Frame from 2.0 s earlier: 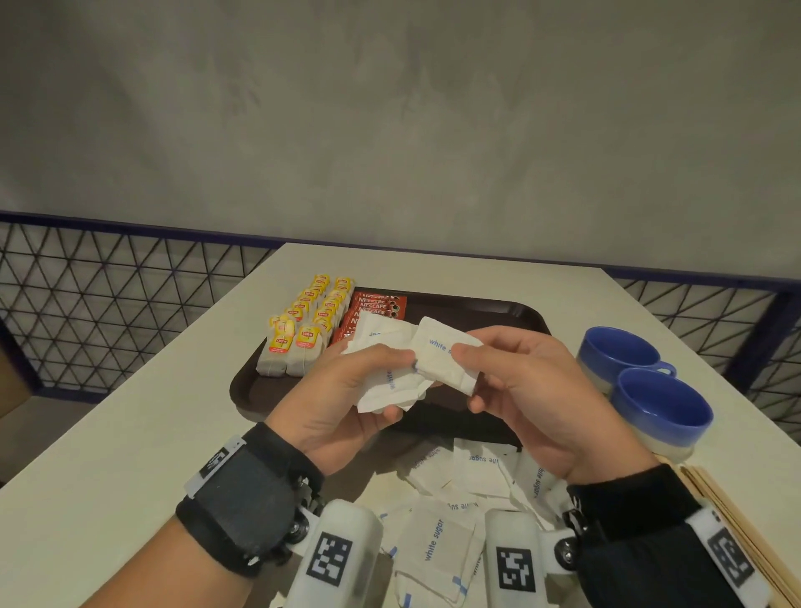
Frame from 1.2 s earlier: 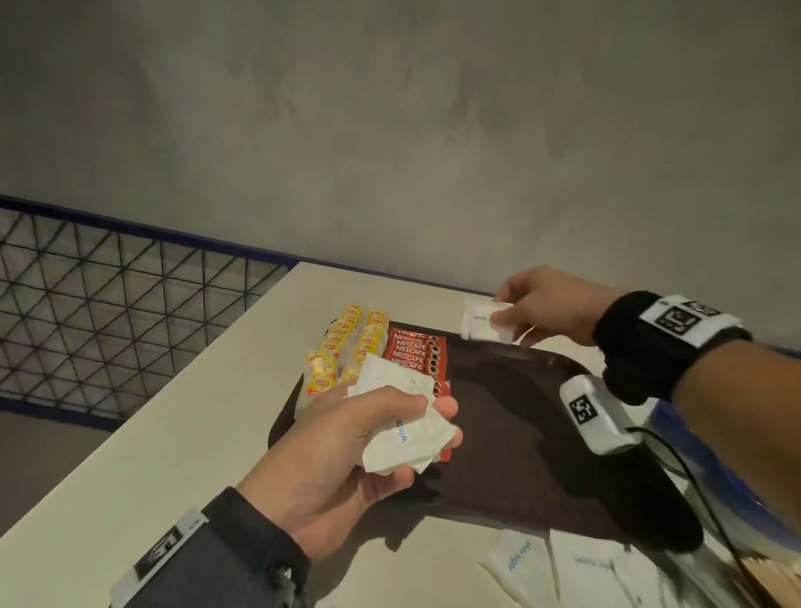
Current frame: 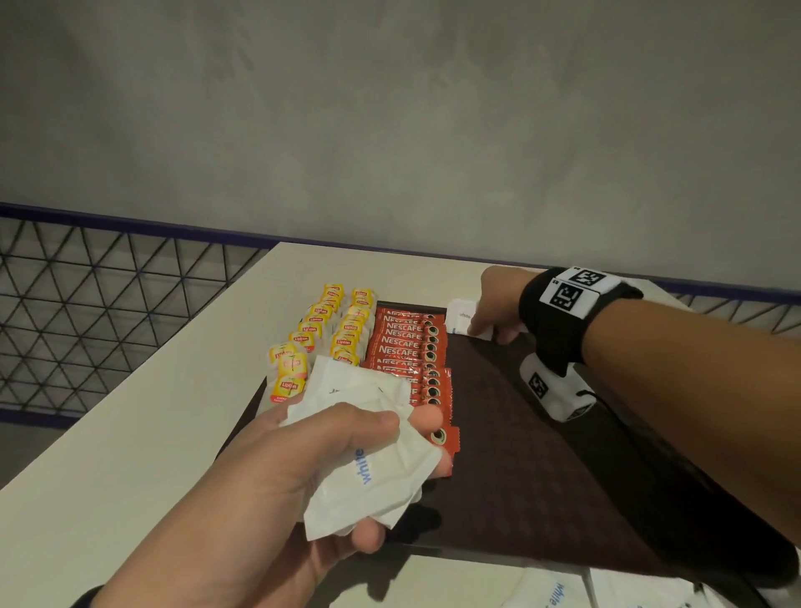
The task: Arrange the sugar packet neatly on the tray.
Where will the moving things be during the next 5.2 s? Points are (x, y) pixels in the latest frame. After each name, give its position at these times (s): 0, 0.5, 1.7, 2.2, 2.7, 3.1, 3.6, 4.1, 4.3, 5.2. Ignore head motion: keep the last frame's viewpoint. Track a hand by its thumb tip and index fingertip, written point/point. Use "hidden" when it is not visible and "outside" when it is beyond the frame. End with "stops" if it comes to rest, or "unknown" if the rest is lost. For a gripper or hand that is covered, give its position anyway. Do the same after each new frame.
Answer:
bunch of white sugar packets: (363, 448) (365, 447) (421, 491) (478, 510) (538, 526) (507, 507) (533, 522) (513, 508) stops
white sugar packet: hidden hidden (508, 536) (786, 526) (752, 527) (659, 519) (629, 498) (603, 488) (620, 489) (619, 485)
left hand: (407, 436)/(420, 396) (434, 463)/(425, 393) (526, 557)/(478, 442) (518, 513)/(504, 441) (615, 527)/(579, 460) (609, 509)/(554, 444) (631, 501)/(572, 435) (588, 500)/(554, 425) (591, 487)/(539, 416) (621, 516)/(526, 402)
right hand: (472, 332)/(487, 321) (477, 329)/(485, 322) (512, 527)/(501, 527) (735, 455)/(713, 465) (800, 483)/outside (681, 544)/(632, 496) (629, 508)/(625, 454) (625, 488)/(607, 437) (635, 482)/(625, 427) (634, 467)/(610, 487)

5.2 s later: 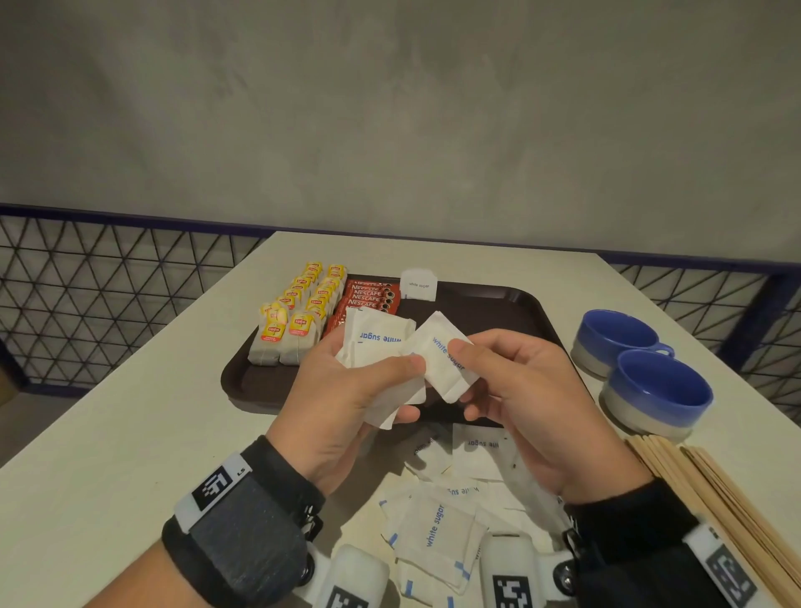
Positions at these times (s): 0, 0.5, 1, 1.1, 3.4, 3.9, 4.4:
bunch of white sugar packets: (378, 364) (368, 358) (366, 359) (369, 361) hidden (371, 351) (389, 377)
white sugar packet: (442, 356) (437, 350) (440, 345) (442, 348) (417, 293) (422, 288) (422, 288)
white sugar packet: hidden hidden hidden hidden hidden (399, 347) (443, 368)
left hand: (422, 360)/(398, 316) (406, 347)/(391, 315) stops
right hand: (453, 348)/(443, 361) (449, 361)/(436, 365) (450, 349)/(438, 349) (450, 355)/(436, 355) (425, 299)/(434, 292) (425, 267)/(433, 277) (446, 372)/(464, 388)

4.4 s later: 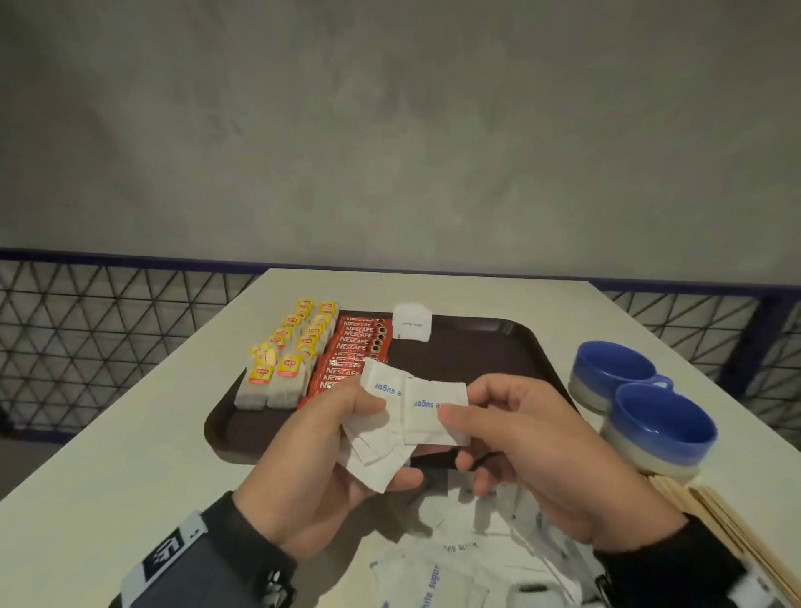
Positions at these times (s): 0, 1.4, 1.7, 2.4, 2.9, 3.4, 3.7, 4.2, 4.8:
bunch of white sugar packets: (378, 424) (395, 417) (374, 406) (381, 429) (365, 421) (365, 419) stops
white sugar packet: (434, 412) (482, 376) (443, 419) (454, 407) (437, 401) (437, 396) (435, 398) (438, 392) (432, 400)
left hand: (387, 406)/(409, 382) (439, 472)/(421, 379) (429, 471)/(414, 384) (417, 413)/(422, 395) (409, 422)/(402, 381) (408, 410)/(398, 371) (403, 410)/(396, 372) (396, 387)/(396, 365) (405, 408)/(390, 370)
right hand: (438, 417)/(457, 432) (471, 372)/(506, 405) (433, 408)/(420, 424) (452, 399)/(450, 376) (440, 408)/(430, 407) (453, 389)/(445, 410) (445, 403)/(433, 408) (451, 398)/(436, 395) (445, 406)/(436, 403)

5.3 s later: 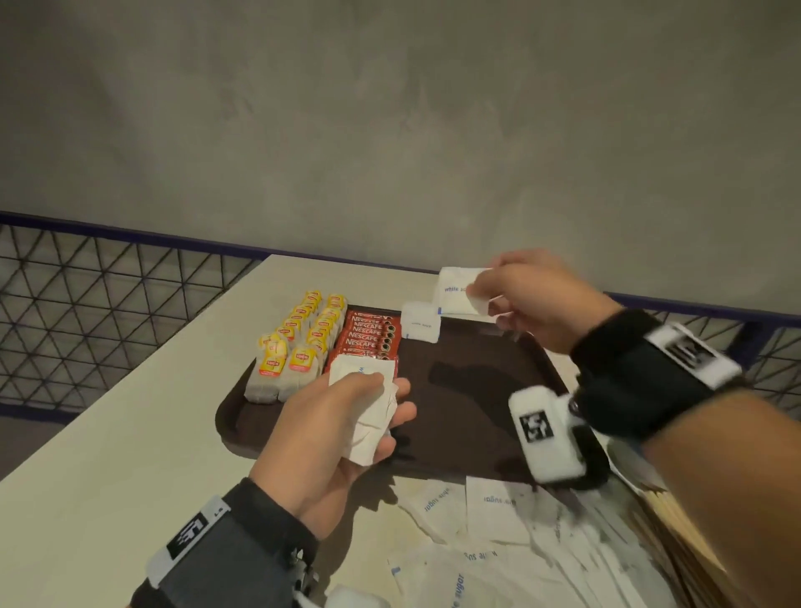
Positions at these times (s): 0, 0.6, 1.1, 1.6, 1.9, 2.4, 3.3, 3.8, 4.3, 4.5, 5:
bunch of white sugar packets: (365, 404) (358, 405) (350, 399) (353, 402) (357, 400) (363, 397) (403, 416) (414, 414) (405, 426) (404, 438) (404, 442)
white sugar packet: (464, 293) (431, 333) (427, 336) (421, 334) (418, 334) (420, 333) (427, 335) stops
white sugar packet: hidden hidden hidden hidden hidden (368, 378) (502, 403) (543, 413) (473, 412) (477, 432) (498, 392)
left hand: (383, 375)/(382, 358) (374, 373)/(381, 358) (368, 370)/(377, 357) (365, 376)/(371, 365) unknown
right hand: (474, 300)/(476, 288) (436, 337)/(439, 331) (421, 344)/(435, 332) (417, 341)/(434, 310) (414, 343)/(431, 314) (417, 345)/(432, 313) (497, 395)/(478, 388) (529, 386)/(515, 394) (476, 441)/(482, 369) (471, 459)/(454, 407) (491, 412)/(486, 374)

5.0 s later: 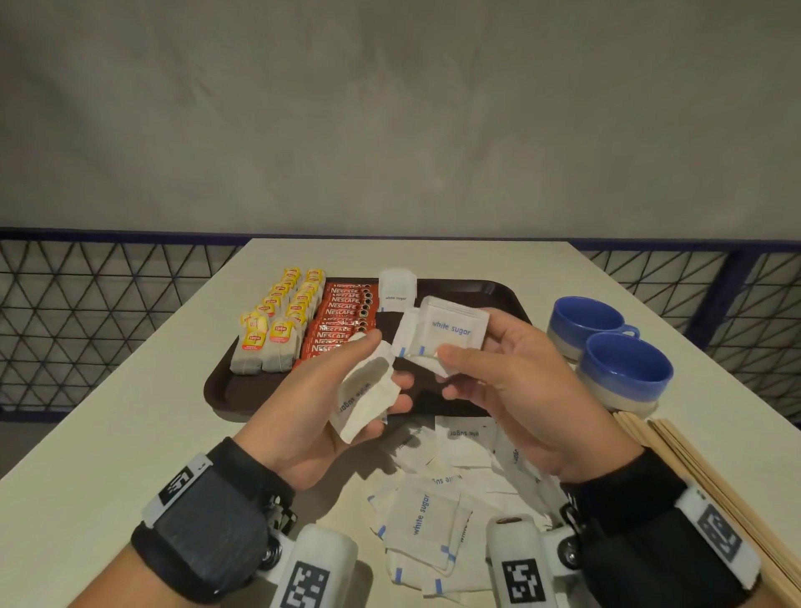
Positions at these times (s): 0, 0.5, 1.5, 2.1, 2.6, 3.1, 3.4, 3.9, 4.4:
bunch of white sugar packets: (365, 389) (369, 380) (366, 375) (360, 369) (357, 368) (351, 366) (349, 364) (352, 367) (344, 368)
white sugar packet: (447, 335) (436, 358) (428, 362) (423, 349) (423, 353) (415, 347) (415, 342) (414, 348) (432, 303)
left hand: (383, 332)/(401, 345) (400, 369)/(400, 345) (409, 374)/(397, 335) (394, 361)/(387, 328) (398, 366)/(386, 327) (391, 360)/(383, 328) (384, 356)/(380, 325) (397, 368)/(387, 325) (367, 337)/(362, 324)
right hand: (441, 353)/(437, 320) (429, 368)/(426, 333) (425, 370)/(426, 341) (437, 355)/(424, 339) (439, 356)/(425, 345) (431, 365)/(423, 377) (431, 360)/(426, 376) (431, 358)/(418, 358) (443, 312)/(433, 300)

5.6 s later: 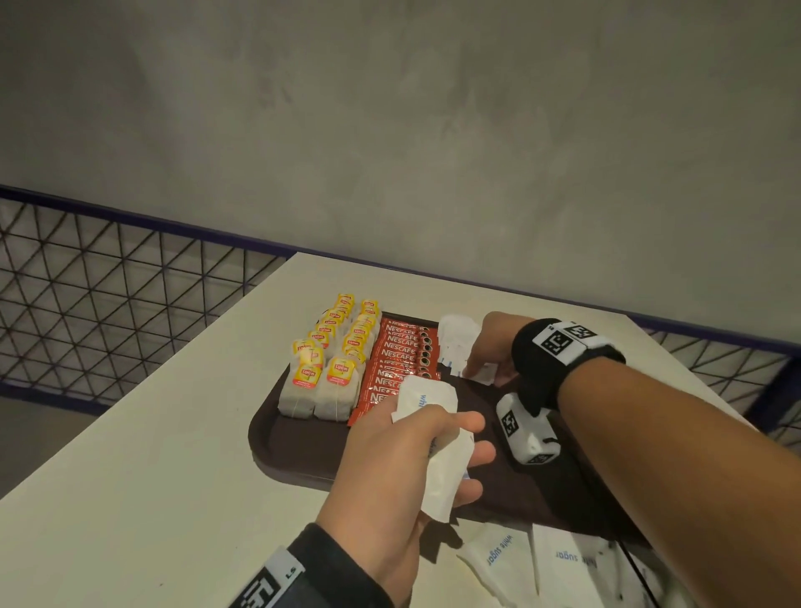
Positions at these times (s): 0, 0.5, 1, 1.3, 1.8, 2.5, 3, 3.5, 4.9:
bunch of white sugar packets: (434, 443) (433, 442) (425, 431) (449, 419) (486, 458) (497, 459) (481, 457) (492, 447) (420, 408)
white sugar packet: (473, 366) (465, 360) (458, 355) stops
white sugar packet: hidden hidden (434, 454) (459, 438) (544, 465) (624, 466) (549, 467) (572, 457) (514, 373)
left hand: (460, 420)/(442, 384) (456, 414)/(441, 381) (433, 423)/(444, 379) (462, 434)/(465, 378) (508, 447)/(519, 413) (514, 430)/(514, 427) (516, 434)/(526, 429) (530, 447)/(526, 408) (436, 399)/(427, 372)
right hand: (464, 377)/(479, 363) (459, 370)/(472, 351) (449, 368)/(468, 352) (471, 329)/(483, 335) (548, 462)/(558, 471) (682, 431)/(632, 452) (578, 493)/(554, 427) (568, 471)/(554, 451) (515, 372)/(516, 368)

